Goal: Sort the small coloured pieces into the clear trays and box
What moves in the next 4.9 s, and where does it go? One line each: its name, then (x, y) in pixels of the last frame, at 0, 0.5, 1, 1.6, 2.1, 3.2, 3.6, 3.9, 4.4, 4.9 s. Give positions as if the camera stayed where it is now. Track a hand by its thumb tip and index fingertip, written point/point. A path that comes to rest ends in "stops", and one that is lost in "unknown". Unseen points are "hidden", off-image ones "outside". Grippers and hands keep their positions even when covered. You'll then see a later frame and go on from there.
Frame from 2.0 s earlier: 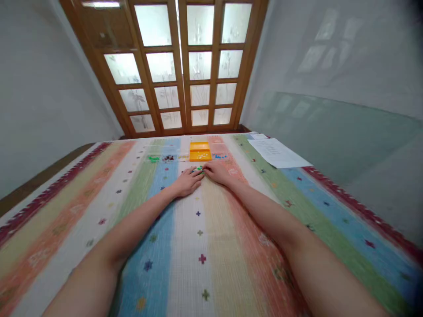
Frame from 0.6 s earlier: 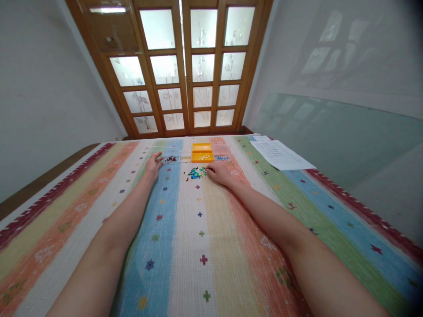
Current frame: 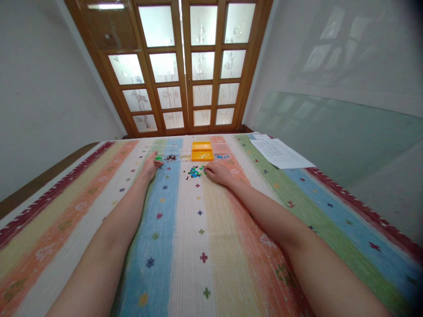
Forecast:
small blue piece: hidden hidden hidden hidden hidden (199, 168) (200, 168) (200, 166) (215, 153) hidden
left hand: (156, 155)/(158, 152) (174, 162)/(177, 158) (179, 165)/(184, 162) (189, 171)/(193, 171) (189, 173)/(193, 172) (189, 173)/(193, 171) (189, 173)/(193, 171) (188, 173)/(193, 171) (188, 173)/(193, 171) (186, 172)/(189, 170)
right hand: (206, 171)/(205, 172) (198, 181)/(193, 184) (197, 180)/(192, 181) (215, 161)/(209, 159) (199, 168)/(197, 168) (199, 169)/(196, 168) (201, 168)/(201, 170) (202, 169)/(202, 172) (215, 157)/(211, 155) (206, 164)/(204, 166)

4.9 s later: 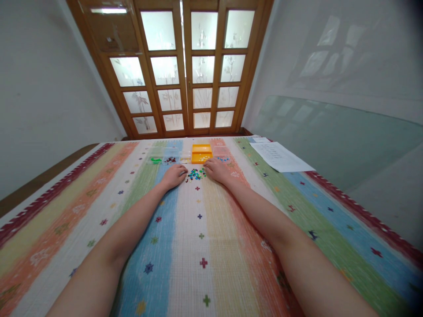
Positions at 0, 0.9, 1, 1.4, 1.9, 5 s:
right hand: (206, 167)/(204, 168) (205, 171)/(204, 172) (205, 170)/(204, 172) (208, 167)/(207, 170) (212, 165)/(208, 166) (227, 152)/(222, 154)

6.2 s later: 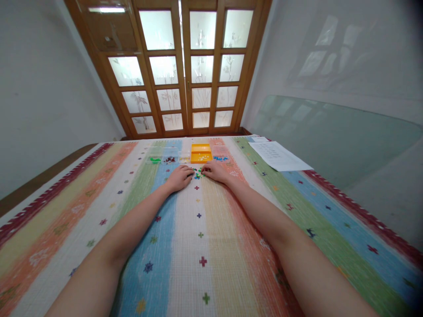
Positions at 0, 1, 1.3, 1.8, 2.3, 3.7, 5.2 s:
small blue piece: (202, 170) (204, 169) (205, 167) (222, 155) (223, 158) hidden hidden
right hand: (203, 173)/(201, 173) (204, 171)/(204, 172) (206, 168)/(205, 170) (223, 155)/(221, 154) (225, 153)/(223, 151) (213, 162)/(209, 161) (213, 163)/(208, 162)

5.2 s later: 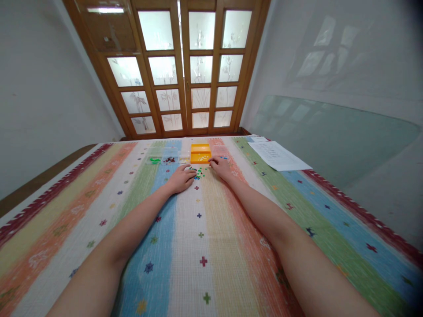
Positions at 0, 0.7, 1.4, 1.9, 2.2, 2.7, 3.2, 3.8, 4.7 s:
small blue piece: hidden hidden hidden hidden hidden (195, 176) (196, 177) (196, 177) (199, 168)
left hand: (194, 179)/(199, 176) (194, 179)/(199, 176) (194, 179)/(199, 176) (191, 176)/(195, 176) stops
right hand: (212, 163)/(208, 162) (212, 163)/(208, 163) (201, 172)/(198, 174) (198, 177)/(196, 178) (198, 177)/(195, 177) (198, 178)/(193, 177) (198, 177)/(194, 176) (198, 176)/(194, 176) (200, 168)/(196, 167)

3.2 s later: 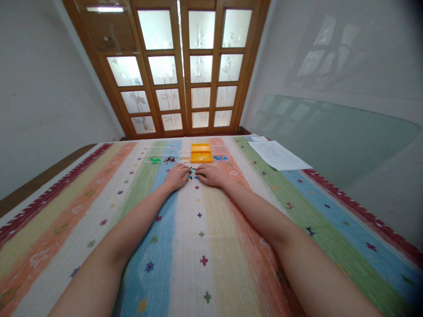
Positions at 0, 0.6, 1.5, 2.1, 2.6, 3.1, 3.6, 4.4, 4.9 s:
small blue piece: (196, 177) (196, 176) (199, 167) (214, 157) hidden hidden hidden hidden hidden
right hand: (198, 176)/(194, 176) (198, 176)/(195, 176) (201, 168)/(197, 167) (214, 159)/(211, 159) (210, 162)/(208, 160) stops

